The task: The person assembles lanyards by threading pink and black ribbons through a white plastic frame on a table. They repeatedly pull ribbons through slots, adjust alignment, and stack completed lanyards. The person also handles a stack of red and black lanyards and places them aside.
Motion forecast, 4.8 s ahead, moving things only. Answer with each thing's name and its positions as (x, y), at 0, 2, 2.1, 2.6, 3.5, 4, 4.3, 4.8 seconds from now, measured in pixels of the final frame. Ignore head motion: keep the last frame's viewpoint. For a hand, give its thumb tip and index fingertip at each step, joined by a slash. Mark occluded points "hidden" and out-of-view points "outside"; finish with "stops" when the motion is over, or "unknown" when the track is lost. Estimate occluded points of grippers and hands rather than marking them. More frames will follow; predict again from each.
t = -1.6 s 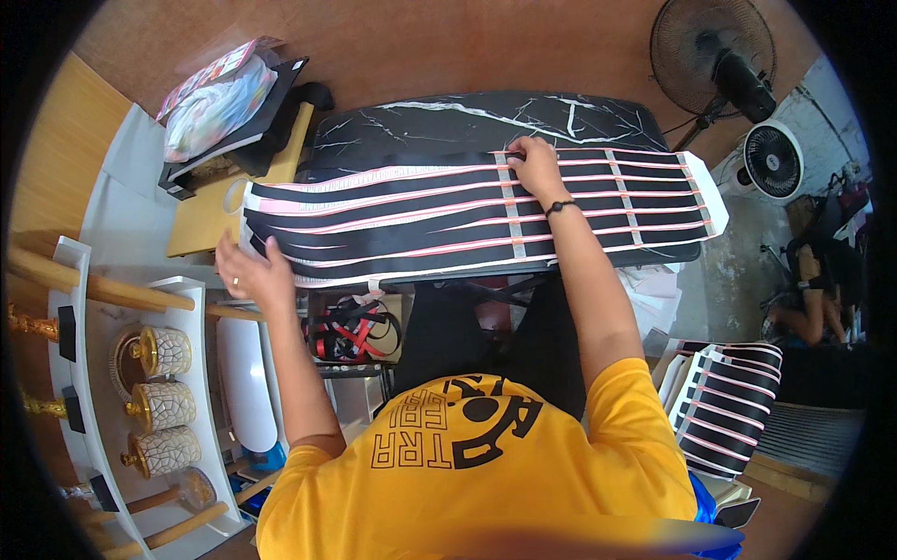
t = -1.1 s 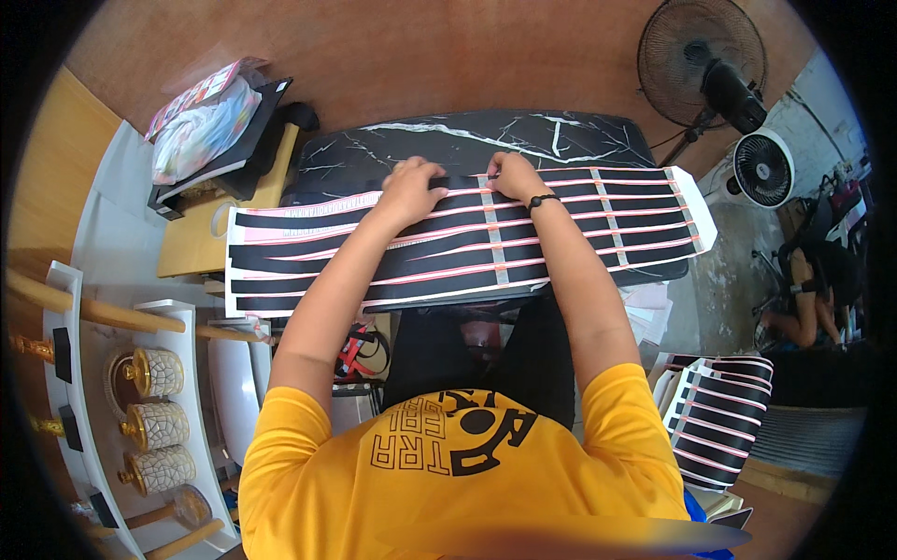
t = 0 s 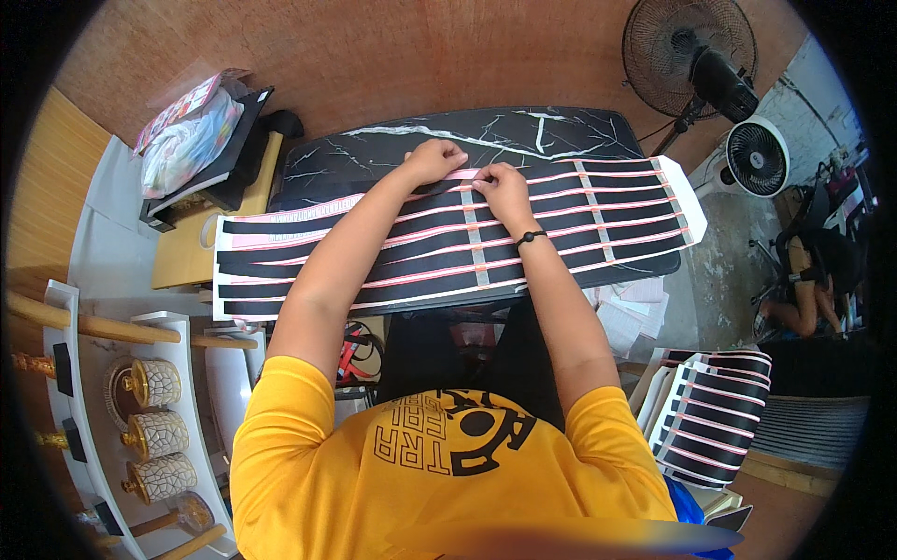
strip of tape: (474, 232) (474, 241) (475, 239) (472, 229) (473, 234) (468, 239) (465, 239) (451, 268)
left hand: (468, 163)/(457, 159) (480, 231)/(472, 201) (477, 219)/(464, 188) (464, 174)/(462, 170) (443, 225)/(440, 220) (439, 264)/(436, 260) (437, 261)/(433, 258) (415, 285)/(411, 282)
right hand: (474, 184)/(479, 177) (474, 151)/(476, 142) (483, 154)/(485, 142) (477, 189)/(475, 175) (478, 200)/(478, 196) (475, 189)/(476, 187) (476, 215)/(479, 212) (482, 210)/(482, 207)

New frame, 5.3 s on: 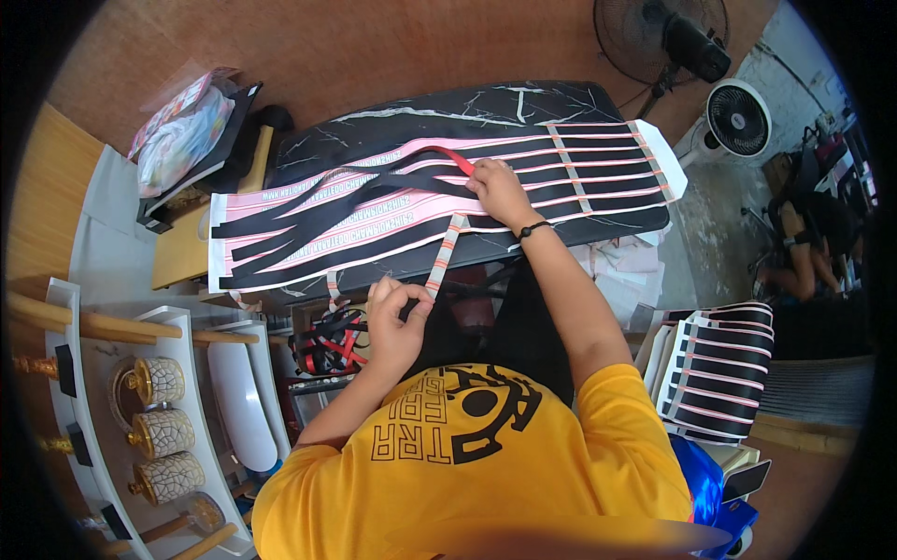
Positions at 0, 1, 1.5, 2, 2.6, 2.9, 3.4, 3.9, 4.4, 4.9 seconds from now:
pink printed paper sheet with black ribbons: (446, 193) (445, 195) (444, 197) (441, 197) (425, 206) (429, 208) (437, 208) (443, 209) (449, 208) (450, 204)
strip of tape: (444, 256) (455, 298) (465, 283) (443, 269) stops
strip of tape: (570, 168) (570, 168) (570, 168) (570, 168) (570, 168) (570, 168) (530, 177) (531, 184) stops
left hand: (427, 302)/(424, 298) (445, 357)/(444, 353) (467, 314)/(473, 313) (477, 304)/(485, 316) (418, 204)/(411, 185) (477, 173)/(474, 155) (507, 133)/(499, 131) (508, 135)/(501, 136) (512, 139)/(503, 130) (493, 112)/(496, 113)
right hand: (467, 187)/(471, 184) (470, 219)/(476, 208) (469, 218)/(476, 209) (469, 219)/(476, 210) (457, 196)/(461, 183) (526, 137)/(530, 130) (515, 142)/(522, 134) (513, 139)/(518, 136) (523, 140)/(533, 132) (517, 159)/(534, 135)

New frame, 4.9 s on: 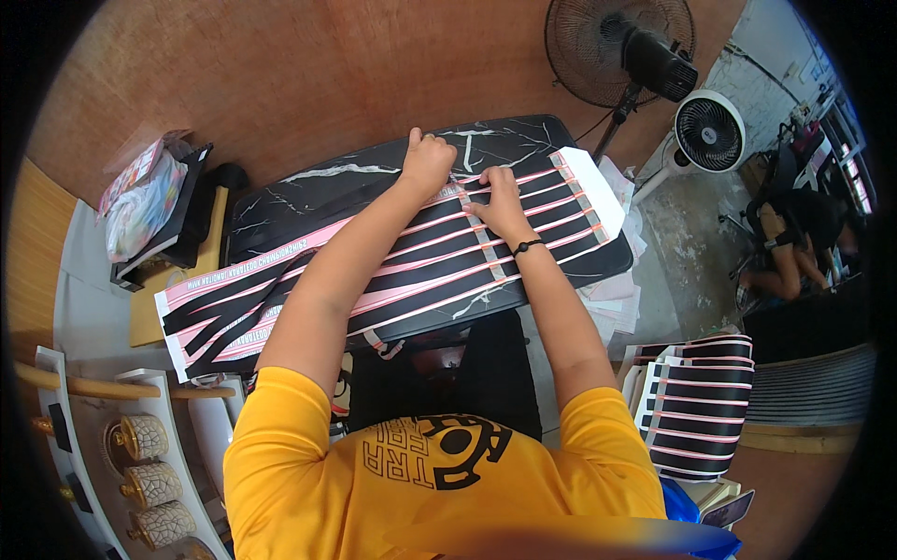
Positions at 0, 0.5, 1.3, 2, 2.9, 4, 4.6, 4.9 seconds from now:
pink printed paper sheet with black ribbons: (399, 263) (402, 262) (397, 264) (394, 263) (390, 261) (390, 261) (358, 266) (356, 253)
strip of tape: (484, 238) (485, 244) (483, 234) (482, 244) (480, 284) (507, 378) (335, 399) (285, 482)
left hand: (439, 161)/(442, 161) (442, 160)/(447, 138) (448, 223)/(442, 220) (458, 261)/(448, 265) (464, 312)/(454, 315) (504, 411)/(501, 399) (307, 409)/(311, 404) (293, 499)/(295, 500)
right hand: (467, 209)/(483, 182) (466, 209)/(482, 187) (482, 191)/(480, 190) (483, 203)/(485, 202) (499, 239)/(503, 235) (509, 250)/(512, 245) (522, 245)/(525, 240) (529, 235)/(532, 233)

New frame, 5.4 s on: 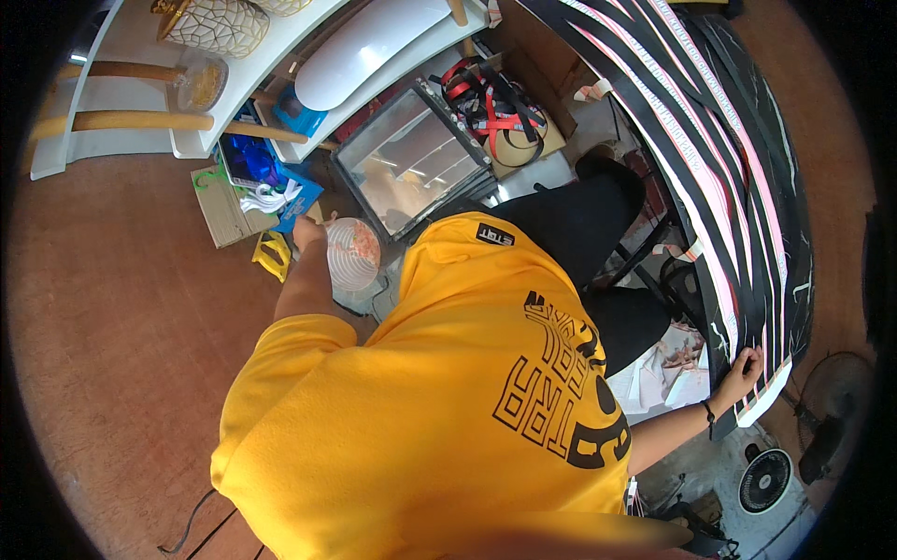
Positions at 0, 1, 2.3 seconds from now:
left hand: (318, 225)/(308, 221) (323, 256)/(317, 258) (533, 71)/(528, 54)
right hand: (747, 349)/(747, 351) (748, 351)/(747, 353) (732, 338)/(734, 339)

